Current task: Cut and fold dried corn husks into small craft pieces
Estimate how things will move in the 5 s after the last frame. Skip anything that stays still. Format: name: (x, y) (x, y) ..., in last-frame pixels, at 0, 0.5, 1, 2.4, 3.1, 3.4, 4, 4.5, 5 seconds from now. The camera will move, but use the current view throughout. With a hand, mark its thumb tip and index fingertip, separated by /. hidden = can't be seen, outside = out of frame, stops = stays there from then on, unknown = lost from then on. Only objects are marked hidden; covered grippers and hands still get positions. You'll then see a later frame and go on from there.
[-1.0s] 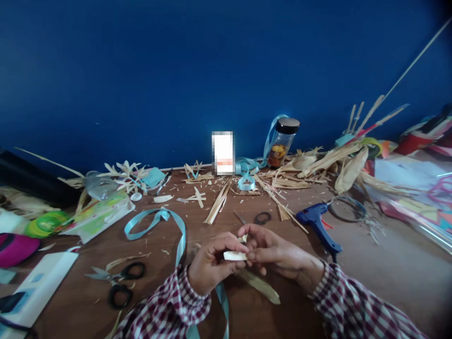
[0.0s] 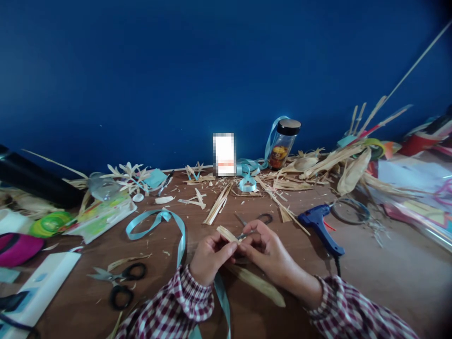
small corn husk strip: (228, 235) (229, 236) (234, 250) (206, 217) (209, 218) (233, 236) (232, 233) (208, 218) (201, 215)
long black-handled scissors: (251, 228) (251, 228) (251, 228) (240, 243) (243, 247) (250, 236) (247, 237) (238, 248) (235, 256)
left hand: (238, 243)/(237, 246) (237, 243)/(233, 249) (241, 257)/(240, 258) (205, 221)/(207, 215) (209, 220)/(211, 216) (234, 237)/(233, 229) (235, 241)/(230, 242) (214, 221)/(210, 225) (207, 219)/(201, 224)
right hand: (239, 246)/(244, 236) (235, 251)/(240, 253) (245, 257)/(246, 265) (240, 256)/(236, 245) (245, 261)/(238, 250) (239, 252)/(242, 231) (238, 258)/(241, 240) (245, 258)/(237, 254) (243, 265)/(237, 260)

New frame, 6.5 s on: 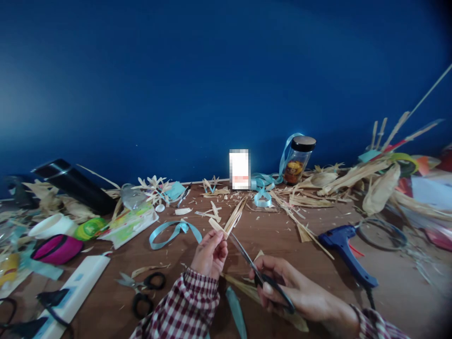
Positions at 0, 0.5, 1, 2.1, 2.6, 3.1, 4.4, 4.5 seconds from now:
small corn husk strip: (218, 228) (219, 228) (219, 228) (222, 230) (223, 230) (225, 233) (230, 229) (230, 229)
left hand: (222, 233)/(219, 233) (221, 231)/(218, 233) (221, 232)/(218, 234) (221, 232)/(221, 236) (224, 231)/(224, 236) (229, 236)/(225, 239) (225, 233)/(226, 231) (227, 233)/(227, 230)

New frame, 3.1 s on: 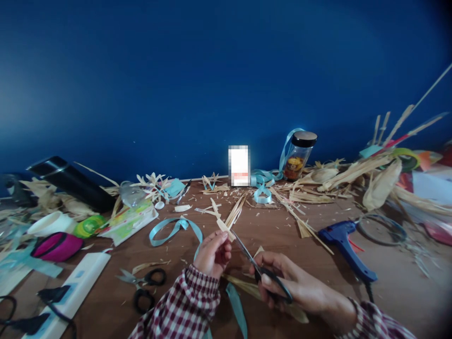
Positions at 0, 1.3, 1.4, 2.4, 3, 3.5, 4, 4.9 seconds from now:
small corn husk strip: (225, 230) (230, 226) (230, 226) (230, 226) (230, 227) (235, 234) (258, 255) (258, 261)
long black-handled scissors: (256, 266) (257, 263) (257, 262) (257, 262) (257, 262) (262, 249) (268, 248) (269, 245)
left hand: (229, 233)/(225, 236) (225, 229)/(226, 228) (227, 229)/(227, 227) (229, 229)/(227, 228) (229, 230)/(226, 227) (236, 235)/(232, 231) (257, 258)/(253, 263) (261, 264)/(254, 264)
right hand: (261, 277)/(254, 274) (265, 274)/(255, 271) (264, 273)/(255, 272) (265, 274)/(256, 272) (264, 274)/(255, 271) (261, 269)/(257, 252) (258, 266)/(261, 245) (259, 259)/(263, 241)

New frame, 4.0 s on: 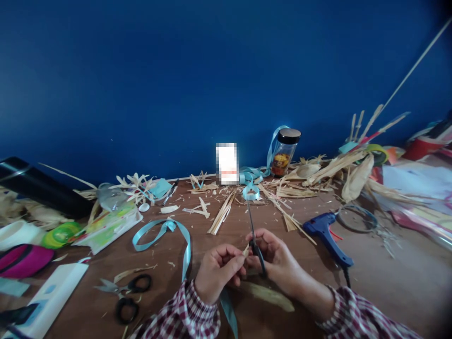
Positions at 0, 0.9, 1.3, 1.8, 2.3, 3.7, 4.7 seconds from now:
small corn husk strip: (245, 252) (246, 258) (245, 260) (245, 249) (241, 248) (243, 245) (212, 230)
long black-handled scissors: (255, 244) (256, 241) (254, 242) (254, 244) (253, 244) (250, 251) (242, 265)
left hand: (245, 255)/(241, 260) (248, 261)/(242, 261) (246, 260)/(238, 260) (225, 245)/(227, 241) (238, 260)/(247, 257) (248, 257)/(242, 253) (208, 230)/(212, 230)
right hand: (245, 263)/(249, 242) (246, 256)/(250, 238) (245, 259)/(248, 240) (244, 266)/(249, 243) (246, 257)/(249, 243) (244, 267)/(249, 245) (253, 276)/(238, 282)

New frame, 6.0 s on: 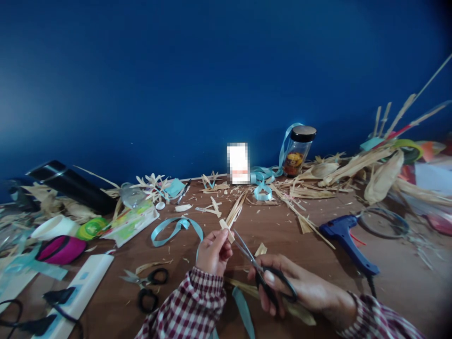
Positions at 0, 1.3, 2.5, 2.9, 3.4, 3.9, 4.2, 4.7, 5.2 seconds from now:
small corn husk strip: (227, 231) (227, 231) (224, 230) (226, 228) (238, 236) (251, 246) (250, 245) (251, 241) (245, 228)
long black-handled scissors: (256, 265) (257, 264) (258, 266) (273, 239) (269, 249) stops
left hand: (230, 228)/(229, 234) (232, 229)/(224, 228) (228, 227)/(220, 227) (228, 228)/(224, 231) (240, 235)/(234, 241) (251, 248)/(248, 252) (251, 248)/(248, 250) (258, 251)/(258, 252) (248, 232)/(244, 234)
right hand: (266, 274)/(253, 281) (261, 272)/(252, 279) (259, 276)/(253, 276) (285, 252)/(273, 232) (278, 237)/(274, 241) (257, 257)/(255, 260) (257, 256)/(255, 258) (256, 257)/(262, 251) (249, 233)/(253, 239)

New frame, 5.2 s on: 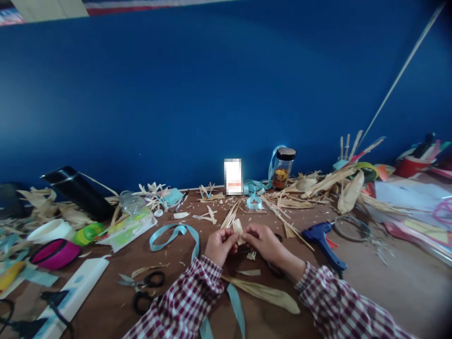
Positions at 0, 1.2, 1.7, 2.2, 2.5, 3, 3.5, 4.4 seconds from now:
left hand: (241, 234)/(237, 237) (236, 236)/(233, 238) (236, 239)/(237, 238) (237, 238)/(234, 239) (235, 237)/(230, 227) (240, 239)/(239, 245) (239, 238)/(236, 231) (246, 249)/(241, 232)
right hand: (241, 234)/(245, 240) (246, 236)/(244, 233) (250, 236)/(247, 239) (250, 233)/(247, 232) (247, 236)/(246, 233) (243, 242)/(242, 242) (251, 237)/(250, 238) (246, 243)/(244, 245)

